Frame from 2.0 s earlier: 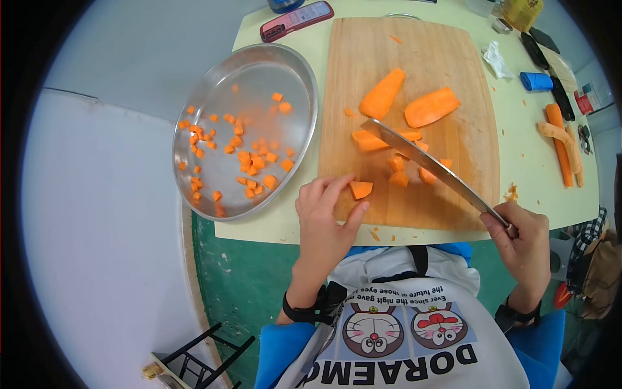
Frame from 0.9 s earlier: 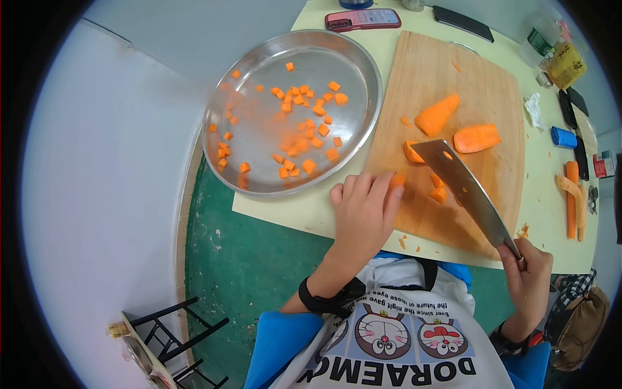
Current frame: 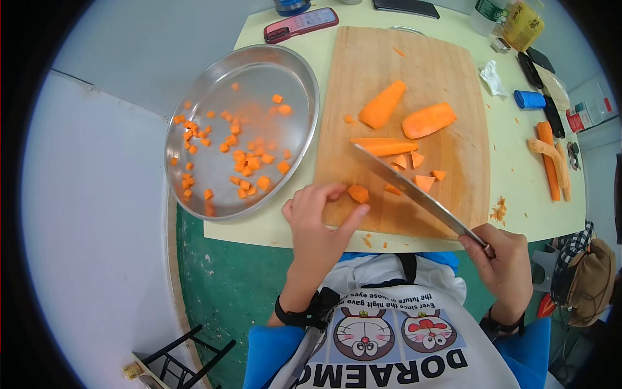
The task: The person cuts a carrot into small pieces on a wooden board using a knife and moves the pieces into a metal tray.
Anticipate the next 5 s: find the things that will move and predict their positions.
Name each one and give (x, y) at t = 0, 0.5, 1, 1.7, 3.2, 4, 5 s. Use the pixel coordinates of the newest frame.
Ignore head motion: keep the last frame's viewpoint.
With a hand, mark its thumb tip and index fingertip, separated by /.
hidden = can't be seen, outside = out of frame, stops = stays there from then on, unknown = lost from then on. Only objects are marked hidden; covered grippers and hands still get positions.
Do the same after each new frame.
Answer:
steel cleaver: (421, 197) (391, 200) (392, 201) (388, 196) (376, 202) (440, 180) (467, 212)
right hand: (464, 241)/(475, 242) (435, 246)/(451, 253) (438, 245)/(452, 249) (433, 246)/(449, 249) (424, 248)/(440, 246) (481, 238)/(492, 242) (512, 221)/(515, 206)

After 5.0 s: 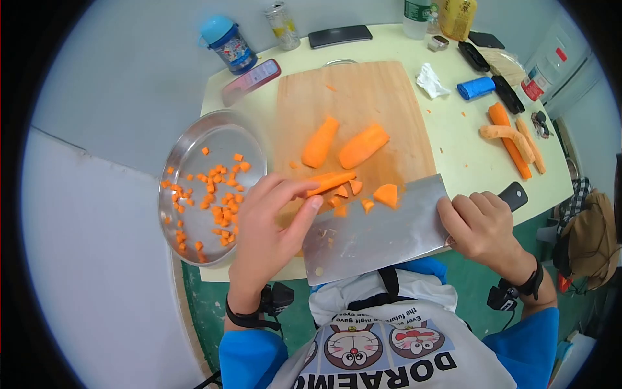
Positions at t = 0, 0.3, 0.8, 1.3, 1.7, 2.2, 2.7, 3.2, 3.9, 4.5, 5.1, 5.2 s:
steel cleaver: (400, 224) (334, 198) (236, 176) (276, 160) (327, 146) (440, 140) (443, 168) (442, 179) (434, 179) (430, 181) (425, 192) (423, 195)
handful of carrot chunks: (350, 196) (350, 196) (350, 196) (350, 196) (350, 196) (355, 199) (357, 200) (361, 201) (325, 210) (231, 208) stops
left hand: (313, 203)/(308, 188) (310, 203)/(280, 152) (181, 182)/(174, 178) (215, 174)/(200, 155) (183, 182)/(181, 180) (345, 226)/(340, 196) (371, 218)/(357, 186) (380, 209)/(370, 179) (326, 174)/(339, 193) (243, 186)/(243, 190) (333, 218)/(331, 205) (278, 202)/(272, 189)
right hand: (454, 220)/(450, 205) (373, 179)/(365, 171) (257, 156)/(252, 149) (312, 136)/(307, 131) (380, 137)/(380, 122) (470, 186)/(481, 188) (478, 205)/(490, 202) (480, 216)/(491, 204) (476, 218)/(487, 209) (471, 216)/(483, 213) (464, 220)/(480, 221) (465, 223)/(481, 223)

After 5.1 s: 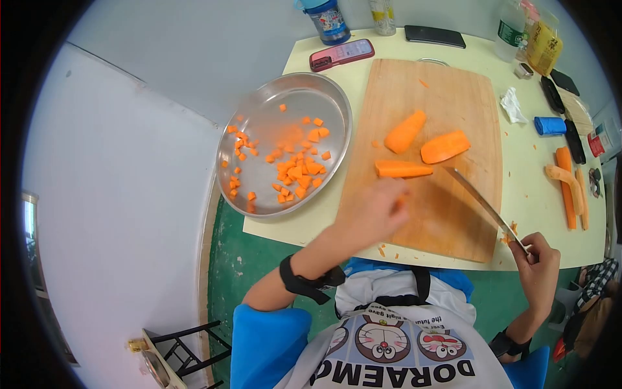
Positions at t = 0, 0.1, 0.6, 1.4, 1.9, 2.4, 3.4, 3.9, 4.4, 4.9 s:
steel cleaver: (489, 207) (486, 210) (482, 225) (434, 220) (416, 216) (410, 219) (413, 208) (403, 215) (400, 214) (408, 214)
long carrot strip: (402, 169) (402, 169) (403, 169) (396, 217) stops
left hand: (405, 205)/(406, 192) (355, 174)/(353, 159) (396, 179)/(395, 157) (335, 175)/(345, 171) (345, 171)/(363, 168) (359, 173)/(379, 179) (360, 167)/(376, 179) (355, 171)/(376, 186) (348, 173)/(372, 184) (356, 175)/(380, 183)
right hand: (515, 246)/(527, 251) (514, 249)/(527, 253) (510, 258)/(524, 262) (474, 249)/(482, 243) (451, 242)/(461, 235) (448, 244)/(459, 240) (469, 252)/(463, 231) (464, 253)/(463, 231) (456, 247)/(464, 238) (448, 234)/(464, 235)

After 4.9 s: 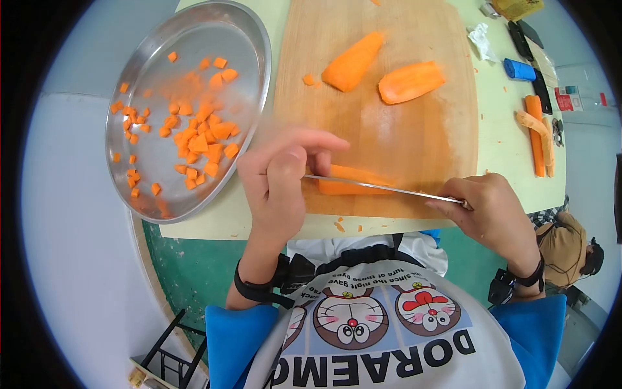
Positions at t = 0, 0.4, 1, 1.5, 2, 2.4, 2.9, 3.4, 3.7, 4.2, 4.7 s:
steel cleaver: (384, 189) (380, 191) (376, 188) (381, 191) (466, 143) (466, 150) (449, 159) (440, 157) (439, 157) (430, 155) (410, 173)
long carrot strip: (353, 181) (353, 181) (353, 181) (353, 181) (351, 173) (346, 159) (347, 162) (340, 161) (338, 165) (343, 163) (340, 167)
left hand: (298, 146)/(335, 147) (292, 155)/(330, 148) (291, 153)/(325, 151) (219, 224)/(211, 139) (347, 195)/(343, 160) (340, 164)/(327, 152) (330, 162)/(323, 142) (341, 191)/(319, 158) (339, 191)/(315, 163) (344, 179)/(329, 152) (344, 177)/(327, 155)
right hand: (434, 205)/(451, 202) (431, 209)/(451, 208) (429, 208)/(449, 207) (446, 228)/(462, 226) (501, 209)/(505, 212) (497, 203)/(504, 217) (484, 206)/(494, 220) (473, 208)/(485, 217) (472, 206)/(483, 213) (467, 212)/(476, 214) (453, 219)/(465, 220)

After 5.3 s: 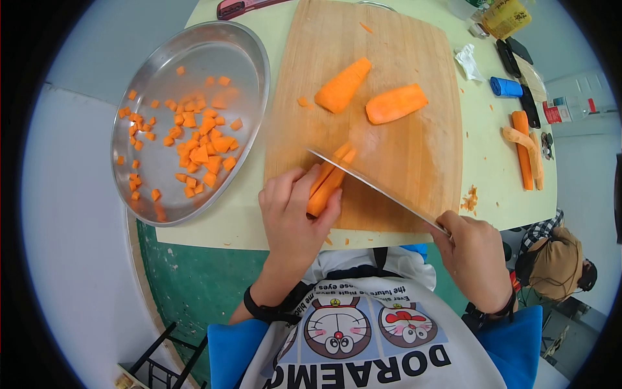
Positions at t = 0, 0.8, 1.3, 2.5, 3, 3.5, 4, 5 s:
steel cleaver: (379, 191) (383, 192) (374, 202) (379, 193) (358, 204) (355, 206) (355, 207) (364, 198)
long carrot strip: (328, 182) (323, 187) (322, 191) (320, 190) (316, 198) (317, 200) (317, 199) (321, 195)
left hand: (332, 193)/(319, 170) (329, 204)/(306, 178) (330, 204)/(308, 178) (333, 210)/(308, 181) (324, 210)/(305, 196) (323, 213)/(309, 203) stops
right hand: (431, 234)/(446, 233) (431, 234)/(443, 235) (430, 245)/(443, 243) (430, 239)/(439, 230) (426, 250)/(435, 243) (424, 257)/(436, 246) (426, 256)/(437, 243) (425, 246)/(442, 249)

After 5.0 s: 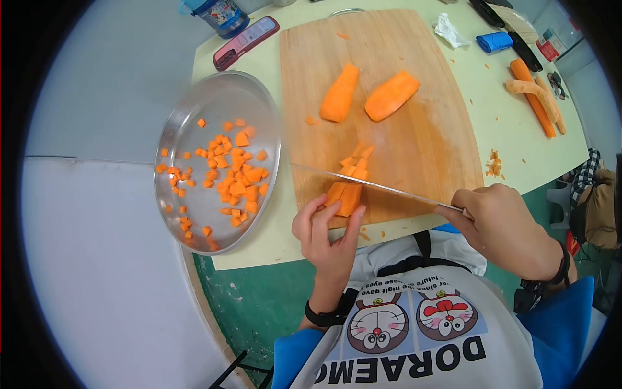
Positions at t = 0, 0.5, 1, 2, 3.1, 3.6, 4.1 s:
steel cleaver: (381, 189) (373, 204) (372, 207) (378, 209) (385, 206) (383, 177) (364, 201)
long carrot strip: (345, 196) (343, 202) (343, 203) (343, 200) (340, 199) (339, 203) (336, 205)
left hand: (352, 208)/(335, 204) (345, 217)/(328, 210) (348, 217)/(330, 208) (347, 219)/(330, 210) (349, 217)/(332, 204) (347, 216)/(333, 207) (321, 229)/(307, 227)
right hand: (449, 219)/(467, 219) (446, 229)/(460, 226) (447, 235)/(461, 228) (455, 238)/(463, 229) (454, 229)/(461, 216) (444, 211)/(464, 211) (430, 224)/(448, 221)

